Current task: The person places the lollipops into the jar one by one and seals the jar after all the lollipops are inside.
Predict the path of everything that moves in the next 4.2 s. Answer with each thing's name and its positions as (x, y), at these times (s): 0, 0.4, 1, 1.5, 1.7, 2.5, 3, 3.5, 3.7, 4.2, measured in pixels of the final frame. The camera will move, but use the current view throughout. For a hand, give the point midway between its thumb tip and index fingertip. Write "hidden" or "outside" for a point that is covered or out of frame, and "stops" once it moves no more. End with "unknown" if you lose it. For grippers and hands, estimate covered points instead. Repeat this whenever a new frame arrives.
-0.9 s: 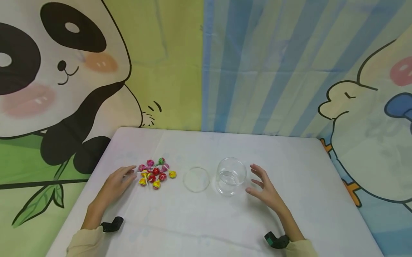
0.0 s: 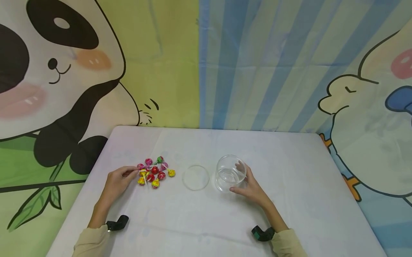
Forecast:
red lollipop: (155, 170) (154, 170) (151, 169) (160, 167) (171, 166) (222, 167) (221, 173) (226, 176) stops
left hand: (135, 172) (134, 172) (130, 166) (141, 161) (153, 160) (212, 162) (219, 169) (228, 170) stops

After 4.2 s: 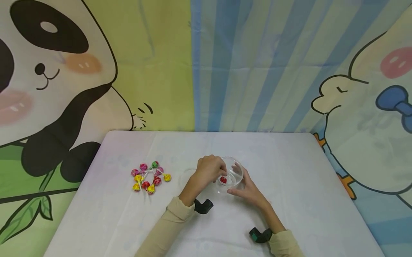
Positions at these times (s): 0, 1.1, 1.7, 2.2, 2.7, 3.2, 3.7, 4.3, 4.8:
yellow lollipop: (138, 178) (138, 178) (138, 178) (138, 178) (138, 178) (138, 180) (131, 183) (137, 172) (180, 166)
left hand: (226, 174) (160, 201) (144, 192) (142, 192) (140, 192) (135, 185) (122, 190) (122, 179) (160, 170)

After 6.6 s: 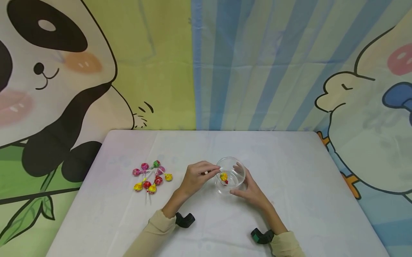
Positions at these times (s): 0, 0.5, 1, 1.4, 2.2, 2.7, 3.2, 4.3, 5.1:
yellow lollipop: (223, 176) (224, 179) (226, 181) (224, 181) (226, 190) stops
left hand: (217, 172) (223, 173) (225, 174) (225, 173) (216, 164) (163, 181) (144, 189) (147, 199) (131, 193)

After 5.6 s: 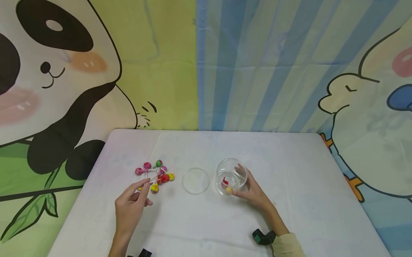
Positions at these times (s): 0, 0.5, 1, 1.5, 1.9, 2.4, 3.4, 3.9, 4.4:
red lollipop: (165, 178) (196, 174) (220, 169) (224, 176) (228, 180) stops
left hand: (147, 182) (184, 175) (211, 167) (219, 170) (224, 172) (227, 177) (212, 179) (185, 184) (170, 182)

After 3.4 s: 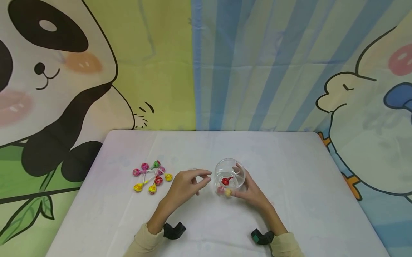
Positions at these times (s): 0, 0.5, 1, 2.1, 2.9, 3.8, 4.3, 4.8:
yellow lollipop: (138, 188) (138, 188) hidden hidden hidden (137, 190) (140, 191) (187, 173)
left hand: (209, 179) (183, 185) (167, 183) (151, 178) (143, 173) (116, 201) (124, 194) (172, 174)

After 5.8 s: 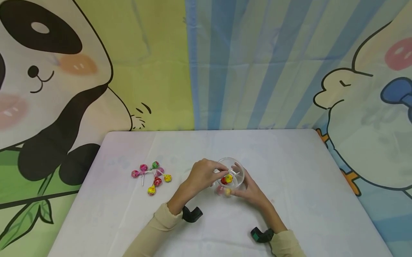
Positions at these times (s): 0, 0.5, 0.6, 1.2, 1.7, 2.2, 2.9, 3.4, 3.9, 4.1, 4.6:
yellow lollipop: (229, 178) (229, 182) (229, 182) (224, 176) (216, 181) stops
yellow lollipop: (167, 178) (167, 178) (167, 178) (167, 178) (167, 178) (167, 178) (167, 178) (167, 178) (167, 180) (168, 187) (174, 183)
left hand: (227, 174) (228, 177) (228, 177) (225, 170) (219, 164) (163, 188) (150, 196) (154, 176) (156, 176) (155, 179) (163, 178)

